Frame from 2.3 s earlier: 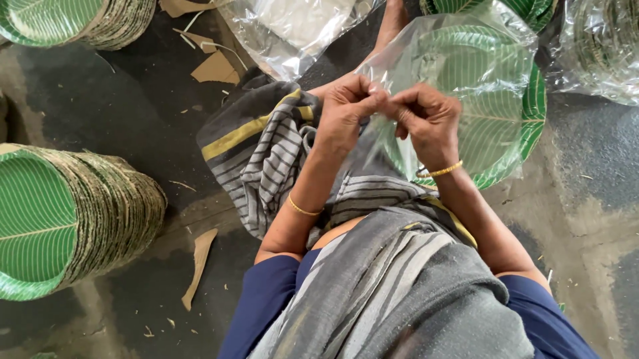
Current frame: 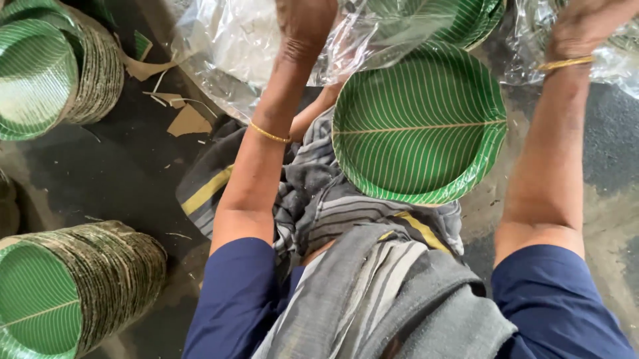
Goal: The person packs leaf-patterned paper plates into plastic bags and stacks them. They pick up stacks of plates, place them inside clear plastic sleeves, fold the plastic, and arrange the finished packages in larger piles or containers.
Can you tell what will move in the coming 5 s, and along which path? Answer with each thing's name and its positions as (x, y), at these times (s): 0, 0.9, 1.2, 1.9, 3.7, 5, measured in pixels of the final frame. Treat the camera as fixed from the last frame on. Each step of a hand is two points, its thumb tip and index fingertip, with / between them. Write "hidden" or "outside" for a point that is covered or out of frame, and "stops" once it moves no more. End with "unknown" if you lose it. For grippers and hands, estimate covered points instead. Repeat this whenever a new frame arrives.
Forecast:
stack of green leaf-patterned plates: (419, 124) (419, 124) (419, 124) (433, 133) outside hidden
clear plastic bag: (419, 25) (423, 26) (424, 31) (431, 88) outside hidden
left hand: outside/(324, 5) (353, 91)/(356, 82) (336, 74)/(339, 76) (357, 169)/(351, 161) (322, 147)/(312, 151) (162, 216)/(160, 214)
right hand: outside (497, 84)/(498, 67) (508, 82)/(509, 71) (527, 119)/(526, 119) outside (328, 149)/(304, 118)

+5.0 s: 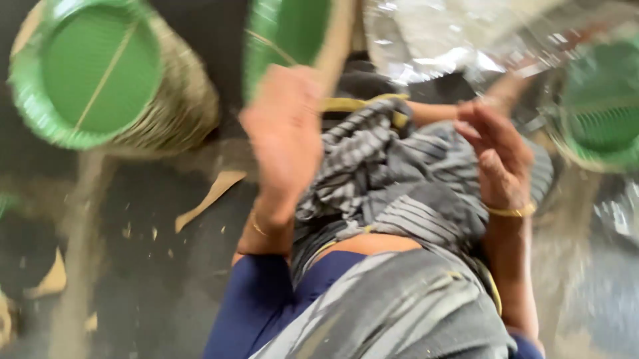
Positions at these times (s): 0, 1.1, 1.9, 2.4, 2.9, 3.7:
stack of green leaf-patterned plates: (298, 42) (560, 163) (557, 251) (540, 259) (539, 243) (553, 191)
left hand: (311, 88)/(314, 84) (456, 162)/(467, 169) (530, 88)/(538, 85) (422, 17)/(425, 9) (607, 101)/(623, 110) (485, 159)/(501, 118)
right hand: (489, 157)/(481, 110) outside (528, 305)/(556, 294) (521, 313)/(554, 296) (537, 309)/(584, 292) (545, 233)/(569, 227)

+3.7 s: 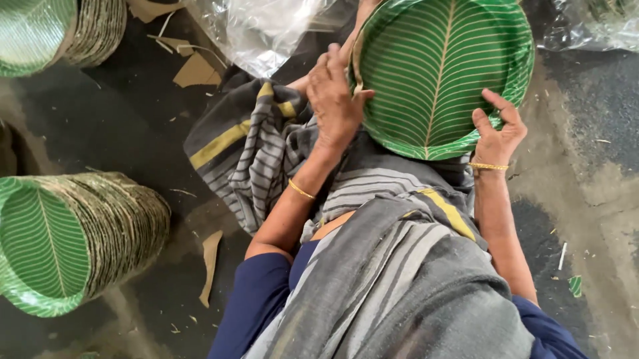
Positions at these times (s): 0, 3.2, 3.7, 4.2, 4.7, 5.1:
stack of green leaf-patterned plates: (442, 75) hidden hidden (387, 63) (348, 79) (326, 92)
green leaf-patterned plates: hidden (93, 260) (172, 209) (342, 74) (329, 106) hidden
green leaf-patterned plates: hidden hidden (30, 331) (76, 277) (115, 181) (278, 110)
left hand: (370, 92)/(345, 53) (122, 245)/(123, 246) (193, 261)/(181, 252) (122, 229)/(122, 233) (216, 216)/(214, 206) (322, 193)/(320, 181)

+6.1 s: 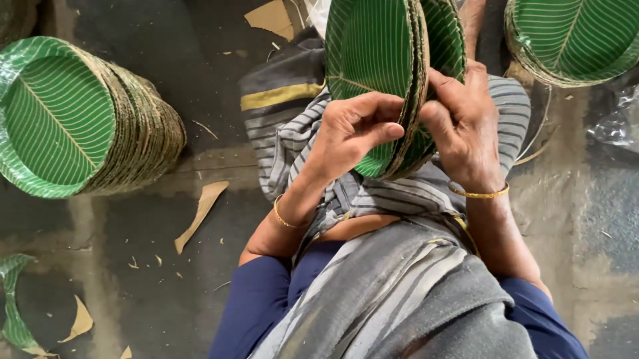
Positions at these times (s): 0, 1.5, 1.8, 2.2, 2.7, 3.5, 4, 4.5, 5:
stack of green leaf-patterned plates: (391, 80) (363, 90) (367, 94) (374, 91) (385, 84) (544, 126) (521, 129) (498, 134) (513, 142)
left hand: (397, 129)/(404, 106) (293, 121)/(296, 100) (378, 141)/(368, 117) (349, 127)/(351, 107) (386, 150)/(375, 109) (486, 184)/(491, 180) (462, 166)/(478, 153) (444, 104)/(440, 91) (446, 118)/(441, 106)
right hand: (419, 102)/(421, 66) (389, 144)/(404, 95) (363, 164)/(391, 97) (385, 143)/(399, 97) (405, 127)/(424, 79) (540, 178)/(569, 159) (544, 184)/(578, 157) (525, 181)/(596, 143) (451, 121)/(507, 86)

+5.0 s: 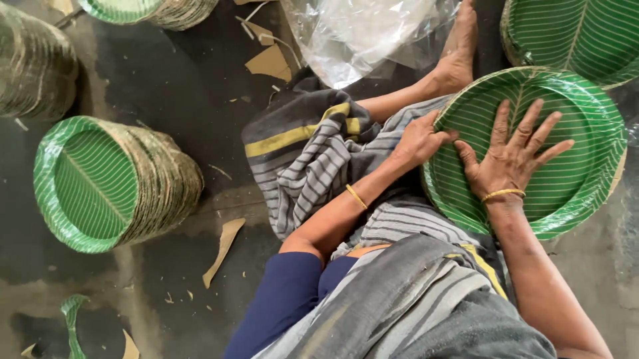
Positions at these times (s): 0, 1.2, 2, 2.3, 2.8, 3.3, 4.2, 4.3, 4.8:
stack of green leaf-patterned plates: (524, 152) (470, 113) (468, 110) (471, 108) (465, 103) (516, 149) (526, 156) (526, 156) (518, 155)
clear plastic bag: hidden hidden hidden hidden hidden (364, 33) (364, 33) (369, 34) (430, 56)
left hand: (454, 134)/(448, 123) (416, 120)/(407, 100) (465, 131)/(462, 129) (478, 147)/(470, 137) (473, 145)/(470, 135) (463, 124)/(457, 97) (464, 79)/(463, 38) (456, 74)/(451, 54) (478, 137)/(484, 133)
right hand: (455, 140)/(507, 99) (575, 82)/(559, 51) (523, 51)/(505, 63) (524, 51)/(503, 61) (522, 60)/(509, 58) (578, 181)/(599, 129) (456, 136)/(501, 97) (455, 136)/(501, 97) (466, 135)/(495, 102)

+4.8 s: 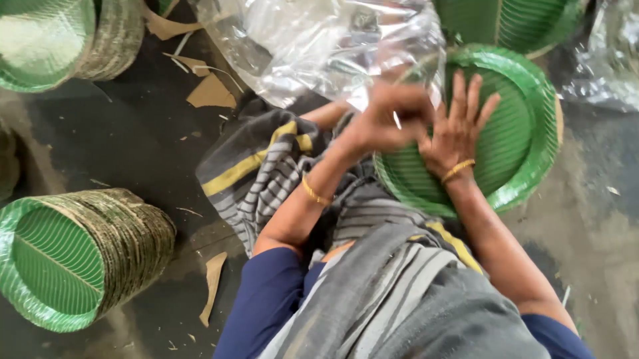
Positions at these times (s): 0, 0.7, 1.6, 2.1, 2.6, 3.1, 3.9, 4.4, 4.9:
stack of green leaf-patterned plates: (466, 130) (464, 115) (464, 115) (464, 115) (456, 113) (453, 117) (454, 115) (440, 121) (440, 121)
clear plastic bag: (349, 55) (401, 112) (470, 116) (463, 114) (461, 112) (458, 121) (459, 114) (452, 121) (439, 114)
left hand: (417, 125)/(421, 121) (435, 217)/(443, 209) (369, 98)/(357, 102) (358, 101)/(361, 89) (361, 103)/(358, 92) (346, 77)/(344, 71) (375, 92)/(373, 92) (386, 115)/(384, 117) (362, 106)/(358, 113)
right hand: (413, 121)/(433, 83) (477, 132)/(480, 124) (570, 137)/(574, 131) (563, 138)/(565, 128) (402, 166)/(425, 101) (400, 175)/(425, 106) (403, 175)/(422, 110) (376, 143)/(389, 114) (408, 115)/(411, 117)

